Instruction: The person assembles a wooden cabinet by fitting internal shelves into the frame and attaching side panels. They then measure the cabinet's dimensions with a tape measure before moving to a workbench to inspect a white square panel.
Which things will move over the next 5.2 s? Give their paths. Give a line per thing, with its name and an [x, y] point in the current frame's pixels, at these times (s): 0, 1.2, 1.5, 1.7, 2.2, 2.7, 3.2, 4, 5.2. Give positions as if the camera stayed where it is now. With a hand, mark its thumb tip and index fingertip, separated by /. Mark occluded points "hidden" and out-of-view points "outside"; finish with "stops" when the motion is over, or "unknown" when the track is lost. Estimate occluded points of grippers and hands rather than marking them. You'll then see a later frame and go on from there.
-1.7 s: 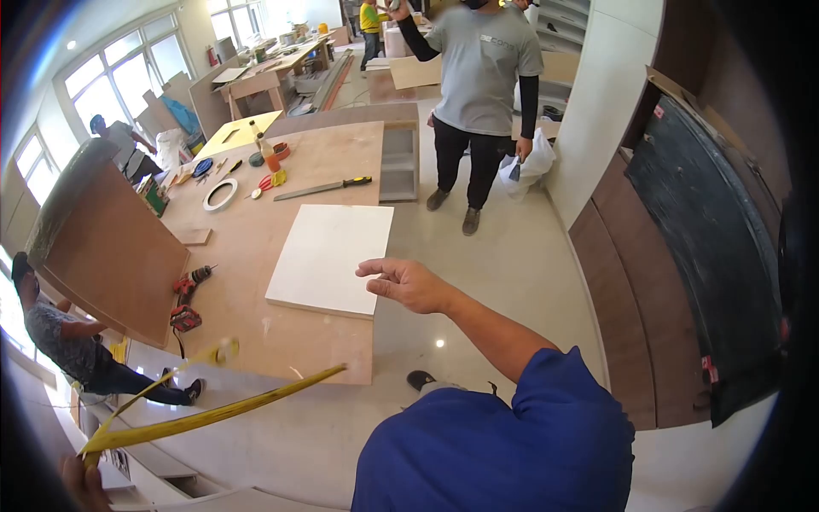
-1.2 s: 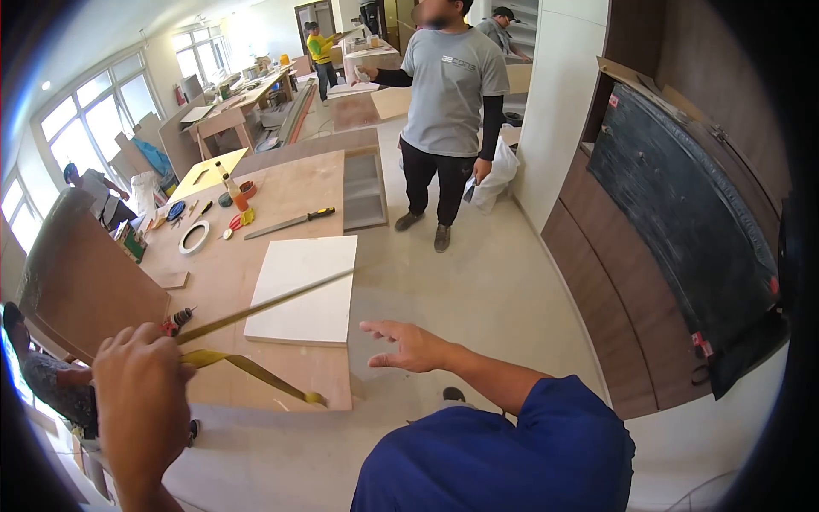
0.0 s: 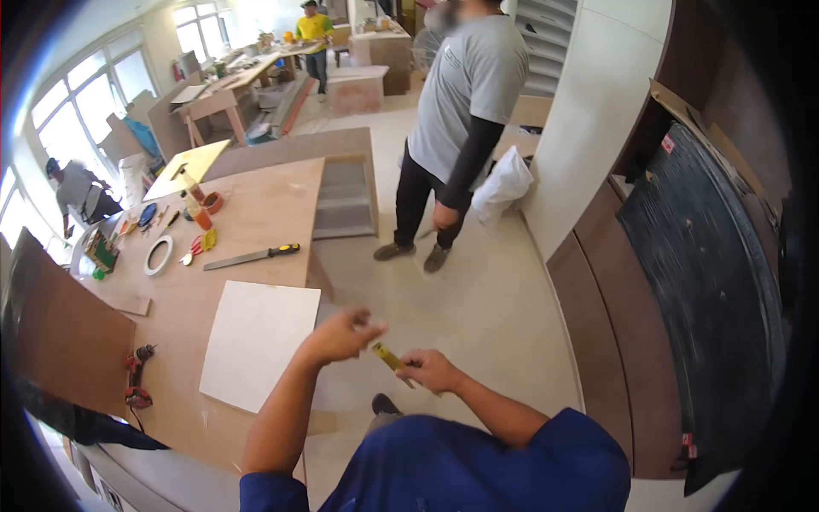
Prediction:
yellow tape measure: [389, 357] [377, 158] [376, 116] [360, 97] [316, 100] [309, 109] [298, 110] [332, 66] [303, 121]
left hand: [379, 325]/[368, 330] [365, 148]/[369, 149] [355, 106]/[361, 105] [339, 96]/[343, 95] [308, 99]/[306, 105] [313, 99]/[310, 103] [306, 97]/[307, 99] [339, 56]/[338, 59] [284, 138]/[282, 143]
right hand: [397, 374]/[398, 372] [402, 189]/[400, 192] [406, 147]/[407, 144] [396, 117]/[398, 112] [379, 97]/[379, 97] [375, 110]/[375, 114] [373, 115]/[372, 118] [369, 112]/[369, 116] [374, 120]/[377, 124]

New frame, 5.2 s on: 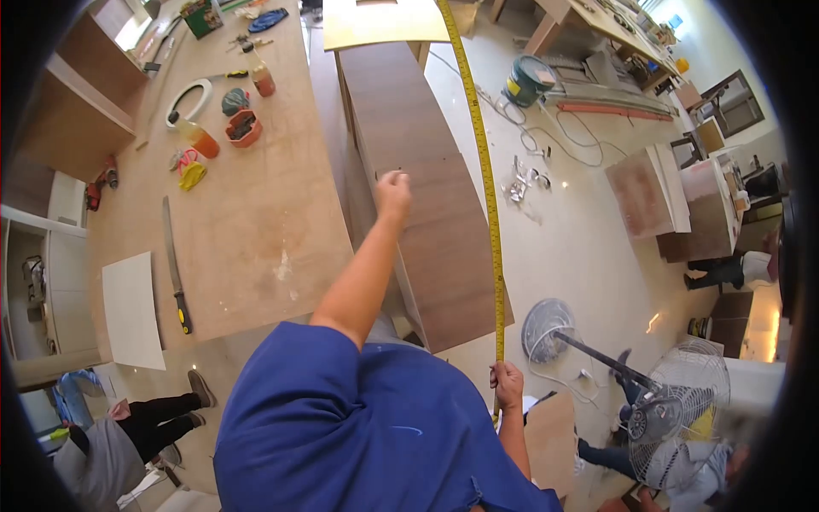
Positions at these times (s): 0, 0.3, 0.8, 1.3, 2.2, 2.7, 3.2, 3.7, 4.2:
yellow tape measure: [489, 186] [477, 185] [480, 183] [478, 186] [441, 164] [436, 148] [438, 151] [435, 150] [438, 162]
left hand: [409, 175]/[401, 173] [396, 179]/[363, 176] [396, 178]/[370, 171] stops
right hand: [499, 361]/[491, 369] [500, 361]/[493, 369] [501, 353]/[493, 361] [493, 355]/[485, 363] [481, 296]/[475, 304] [471, 265]/[465, 274] [474, 266]/[468, 276] [469, 266]/[465, 276] [477, 300]/[477, 305]

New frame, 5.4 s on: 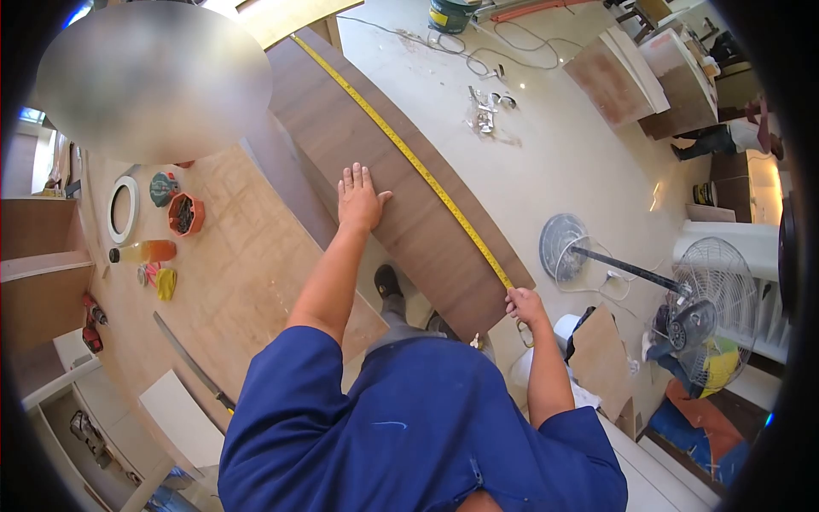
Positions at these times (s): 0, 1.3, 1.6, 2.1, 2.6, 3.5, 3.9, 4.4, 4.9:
yellow tape measure: [412, 159] [445, 186] [461, 195] [467, 200] [469, 202] [430, 170] [416, 159] stops
right hand: [510, 288]/[508, 302] [526, 301]/[524, 309] [534, 303]/[526, 305] [534, 305]/[525, 305] [534, 305]/[525, 298] [534, 303]/[527, 302] [529, 303]/[524, 300] stops

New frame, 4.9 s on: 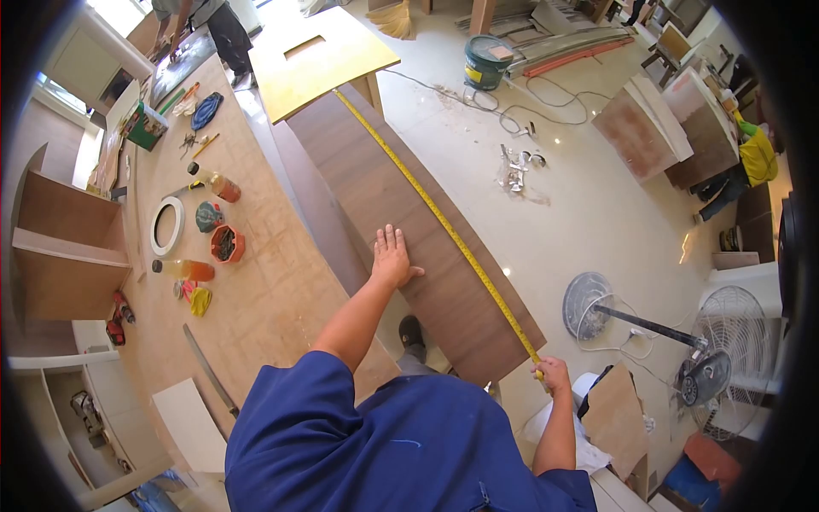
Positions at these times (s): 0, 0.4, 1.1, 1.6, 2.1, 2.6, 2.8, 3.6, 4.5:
yellow tape measure: [443, 220] [443, 219] [446, 222] [445, 217] [448, 224] [465, 241] [470, 244] [446, 224] [397, 259]
right hand: [538, 365]/[533, 362] [536, 365]/[532, 360] [536, 363]/[532, 361] [535, 361]/[531, 357] [537, 362]/[532, 362] [540, 360]/[535, 360] [542, 361]/[535, 359] [537, 360]/[535, 362] [503, 395]/[499, 397]

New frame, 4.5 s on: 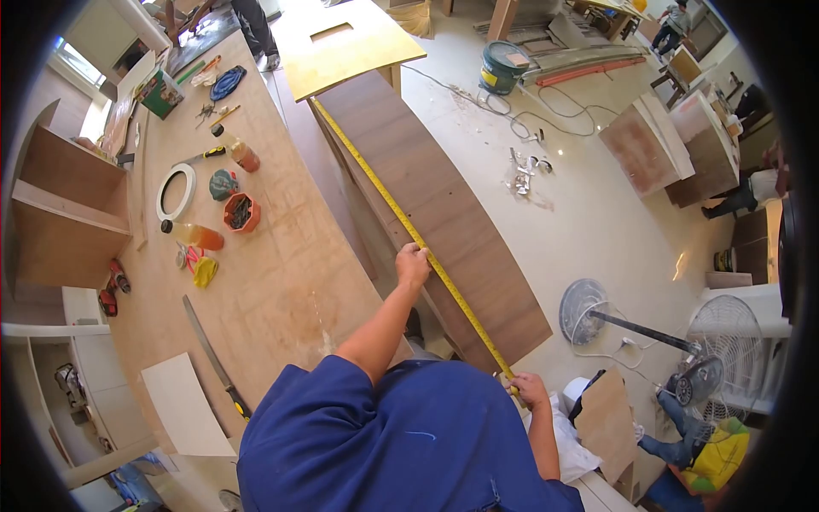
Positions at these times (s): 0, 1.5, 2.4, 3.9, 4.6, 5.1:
yellow tape measure: [417, 239] [442, 279] [444, 283] [450, 306] [398, 319] [225, 454]
left hand: [426, 248]/[423, 246] [396, 229]/[391, 222] [395, 229]/[389, 224] [355, 396]/[366, 382] [389, 453]/[395, 425] [240, 491]/[240, 478]
right hand: [512, 382]/[507, 383] [500, 387]/[492, 383] [501, 388]/[491, 384] [498, 387]/[493, 383] [442, 458]/[439, 461] [442, 450]/[444, 454]

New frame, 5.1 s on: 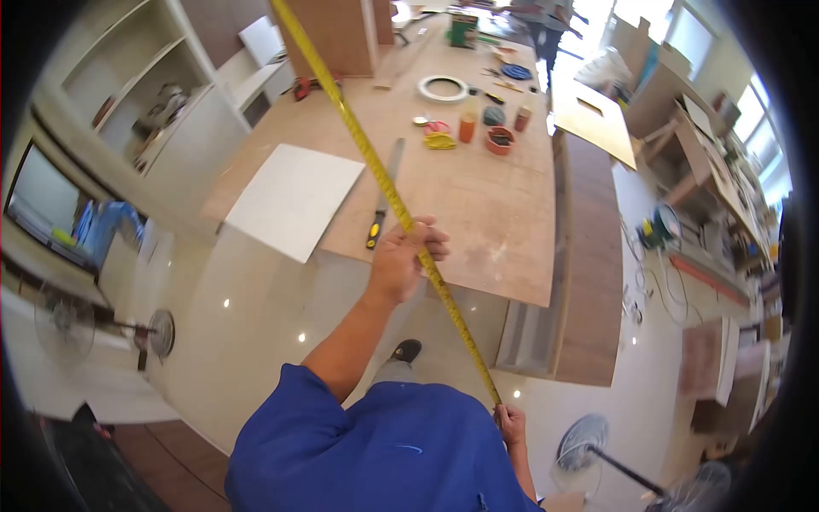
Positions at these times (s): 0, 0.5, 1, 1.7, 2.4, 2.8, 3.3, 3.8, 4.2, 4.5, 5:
yellow tape measure: [399, 211] [262, 327] [182, 290] [183, 161] [154, 124] [123, 101] [122, 81] [119, 91] hidden hidden hidden
left hand: [418, 227]/[431, 221] [235, 309]/[242, 302] [150, 297]/[151, 294] [155, 292]/[157, 291] [145, 191]/[145, 189] [122, 143]/[121, 137] [111, 97]/[110, 96] [136, 83]/[138, 77] [173, 199]/[178, 200] [179, 203]/[187, 203] [224, 313]/[245, 313]
right hand: [498, 405]/[492, 412] [426, 386]/[434, 396] [429, 238]/[427, 249] [205, 151]/[205, 156] [143, 176]/[146, 177] [124, 131]/[126, 132] [145, 119]/[148, 121] [182, 140]/[186, 142] [187, 203]/[189, 210] [229, 296]/[234, 299] [256, 335]/[260, 302]

